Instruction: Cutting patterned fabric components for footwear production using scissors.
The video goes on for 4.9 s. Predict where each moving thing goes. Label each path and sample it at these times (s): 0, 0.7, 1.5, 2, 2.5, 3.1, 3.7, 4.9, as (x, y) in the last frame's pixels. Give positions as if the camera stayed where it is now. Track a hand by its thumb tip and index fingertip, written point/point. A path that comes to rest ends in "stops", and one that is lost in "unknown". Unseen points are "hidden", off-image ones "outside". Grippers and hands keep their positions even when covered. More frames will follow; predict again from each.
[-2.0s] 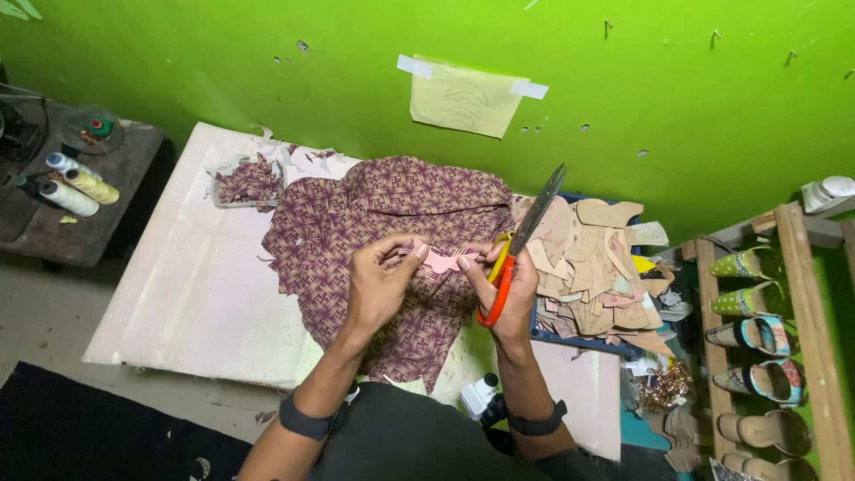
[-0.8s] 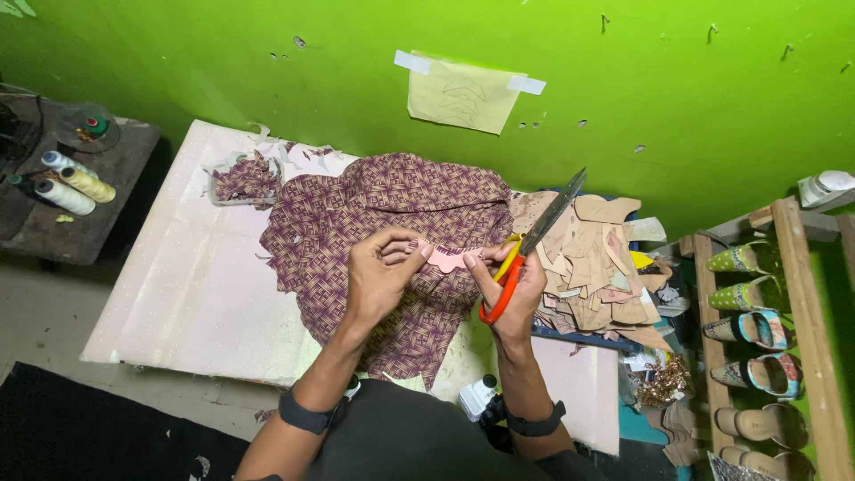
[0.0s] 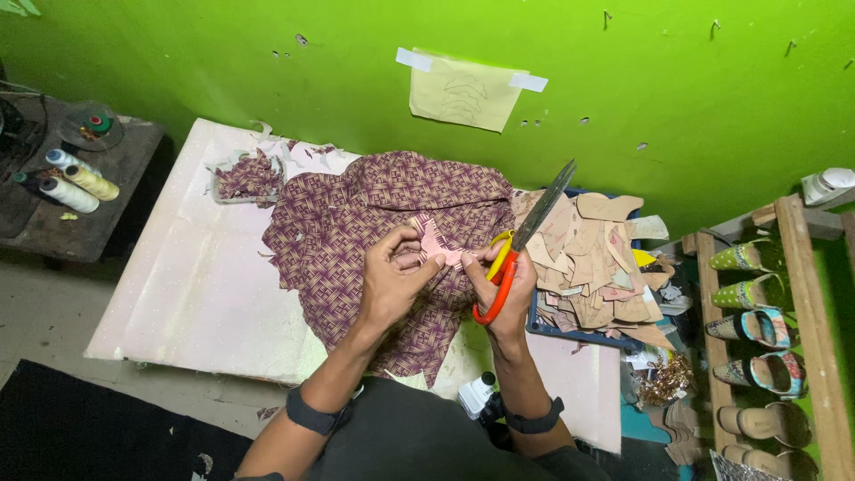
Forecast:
scissors with orange and yellow handles: (517, 243) (497, 247) (493, 249) (494, 248) (490, 246) (490, 244) (496, 247) (452, 316)
small pink template with patterned fabric piece: (438, 247) (436, 243) (433, 252) (427, 250) (426, 256) (423, 249) (428, 245) (407, 250)
left hand: (440, 258)/(426, 237) (434, 257)/(432, 225) (425, 262)/(438, 228) (429, 268)/(430, 232) (416, 246)/(415, 217) (428, 259)/(418, 218) (429, 261)/(414, 226) (404, 263)/(418, 228)
right hand: (466, 259)/(488, 255) (451, 268)/(469, 262) (448, 273)/(466, 266) (450, 270)/(468, 263) (447, 274)/(469, 265) (446, 268)/(466, 260) (452, 274)/(469, 266) (466, 359)/(447, 333)

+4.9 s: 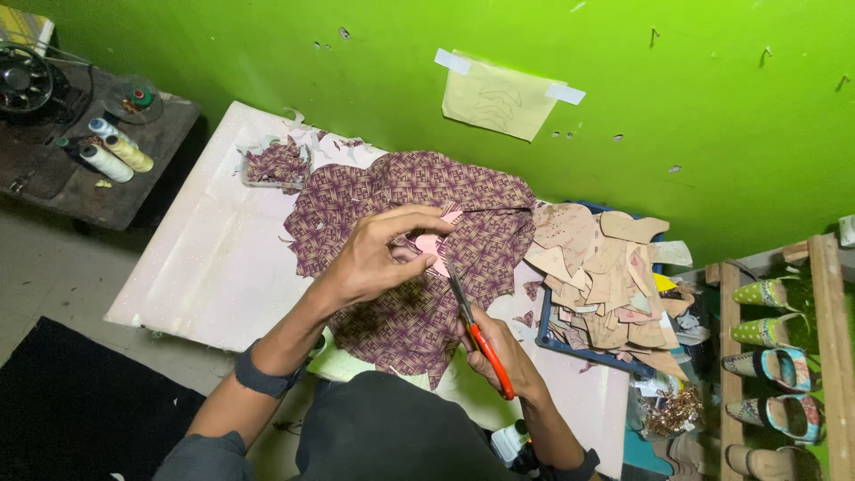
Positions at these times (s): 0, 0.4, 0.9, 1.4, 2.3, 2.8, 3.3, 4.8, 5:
scissors with orange and yellow handles: (469, 318) (467, 315) (466, 316) (467, 317) (466, 319) (475, 322) (524, 270) (479, 350) (479, 349)
small pink template with patterned fabric piece: (433, 246) (431, 246) (431, 248) (432, 247) (438, 255) (426, 250) (436, 294) (407, 286) (411, 296)
left hand: (428, 259)/(446, 226) (428, 256)/(446, 225) (431, 261)/(448, 226) (431, 262)/(449, 226) (437, 270)/(459, 232) (424, 267)/(443, 225) (434, 308)/(463, 279) (383, 298)/(443, 292) (388, 308)/(444, 307)
right hand: (479, 361)/(460, 334) (469, 356)/(467, 332) (471, 357)/(468, 336) (469, 366)/(472, 340) (464, 369)/(462, 334) (474, 371)/(464, 334) (473, 286)/(489, 285) (515, 396)/(479, 369) (517, 398)/(477, 369)

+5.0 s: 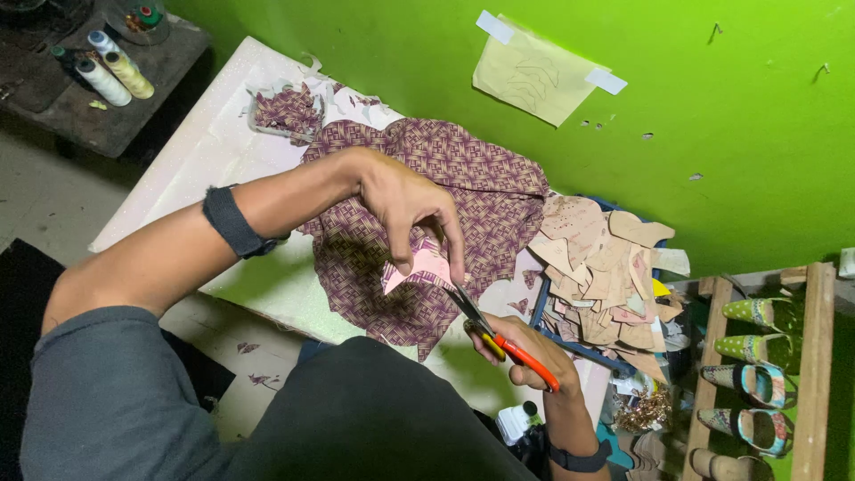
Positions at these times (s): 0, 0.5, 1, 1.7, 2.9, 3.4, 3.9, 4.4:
small pink template with patterned fabric piece: (425, 266) (426, 272) (427, 271) (428, 279) (443, 289) stops
left hand: (400, 276)/(457, 281) (402, 283)/(459, 290) (403, 285)/(460, 289) (406, 293)/(466, 298) (413, 304)/(477, 310) (411, 297)/(475, 307) (405, 306)/(475, 305) (405, 310)/(472, 309)
right hand: (523, 378)/(478, 347) (527, 376)/(477, 350) (524, 377)/(490, 353) (520, 378)/(495, 353) (532, 380)/(484, 353) (539, 371)/(491, 352) (531, 366)/(496, 347) (525, 368)/(496, 345)

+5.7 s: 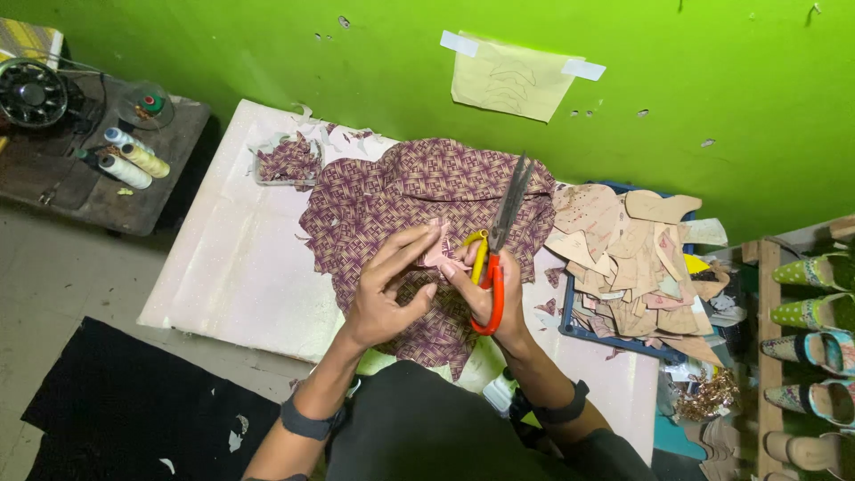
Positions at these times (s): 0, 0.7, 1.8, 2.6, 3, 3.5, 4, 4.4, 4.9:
scissors with orange and yellow handles: (494, 247) (495, 262) (487, 323) (477, 327) (469, 323) (464, 311) (464, 305) (464, 304) (465, 293)
small pink template with patterned fabric piece: (438, 251) (432, 259) (399, 249) (401, 250) (405, 254) (419, 261) (423, 254) (424, 249) (418, 247)
left hand: (432, 288)/(436, 232) (426, 265)/(430, 257) (403, 256)/(399, 241) (406, 257)/(402, 239) (409, 259)/(401, 242) (424, 265)/(417, 253) (429, 262)/(418, 252) (428, 258)/(419, 246) (420, 251)/(414, 241)
right hand: (449, 269)/(467, 262) (452, 282)/(474, 271) (487, 350)/(495, 341) (501, 346)/(487, 355) (483, 344)/(475, 349) (473, 339)/(465, 334) (477, 336)/(468, 329) (474, 335)/(465, 325) (470, 326)/(462, 321)

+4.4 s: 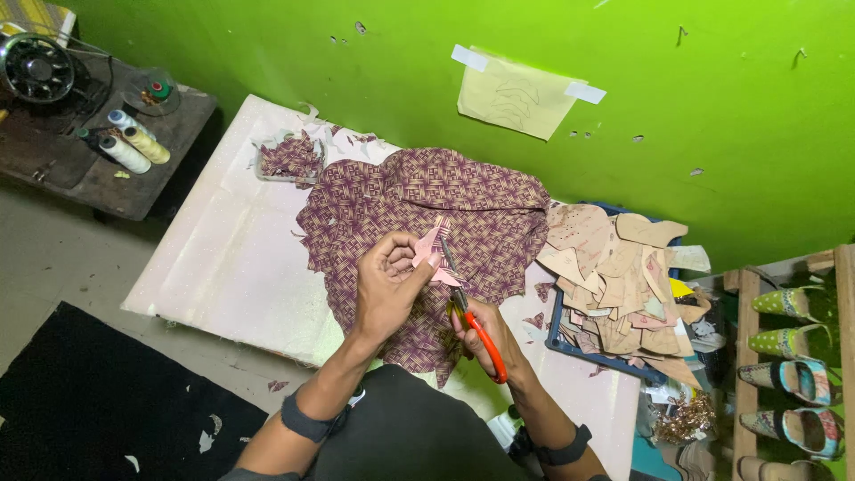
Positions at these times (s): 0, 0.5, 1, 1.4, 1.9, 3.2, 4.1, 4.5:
scissors with orange and yellow handles: (465, 309) (467, 297) (495, 283) (514, 274) (509, 274) (509, 267) (511, 262) (501, 269)
small pink template with patterned fabric piece: (430, 251) (425, 248) (420, 252) (430, 261) (429, 267) (437, 276) stops
left hand: (434, 260)/(426, 248) (427, 252)/(422, 243) (424, 258)/(412, 236) (441, 271)/(430, 253) (439, 271)/(432, 252) (424, 262)/(418, 253) stops
right hand: (475, 338)/(464, 330) (471, 329)/(462, 326) (464, 301)/(479, 303) (463, 280)/(492, 274) (465, 281)/(486, 278) (466, 279)/(488, 274) (464, 278)/(488, 271) (460, 284)/(482, 274)

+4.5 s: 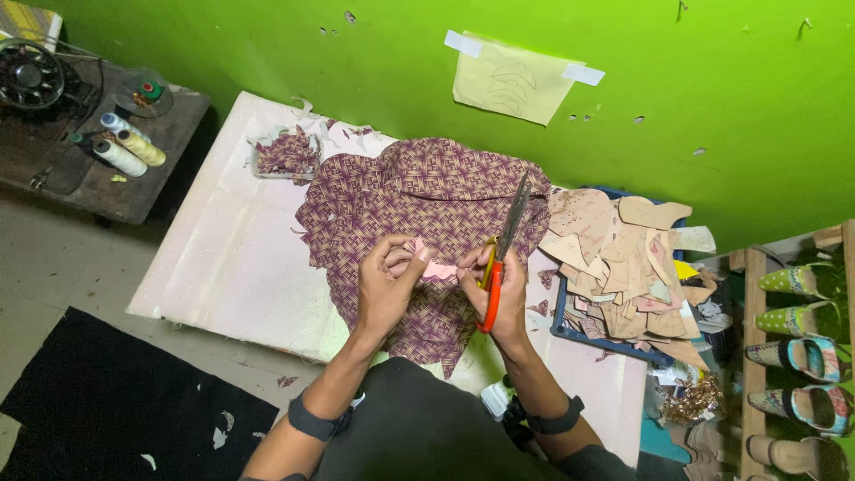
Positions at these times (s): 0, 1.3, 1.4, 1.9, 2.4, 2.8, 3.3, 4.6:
small pink template with patterned fabric piece: (436, 267) (443, 289) (441, 295) (444, 280) (441, 278) (440, 279) (439, 266) (426, 261)
left hand: (424, 254)/(420, 241) (428, 291)/(424, 271) (428, 303)/(429, 274) (430, 303)/(445, 275) (433, 300)/(443, 263) (437, 293)/(444, 263) (434, 284)/(436, 248) (429, 261)/(424, 251)
right hand: (459, 272)/(480, 261) (456, 269)/(478, 257) (452, 272)/(474, 261) (464, 268)/(481, 262) (456, 280)/(475, 269) (456, 280)/(476, 269) (464, 275)/(476, 271) (453, 283)/(471, 279)

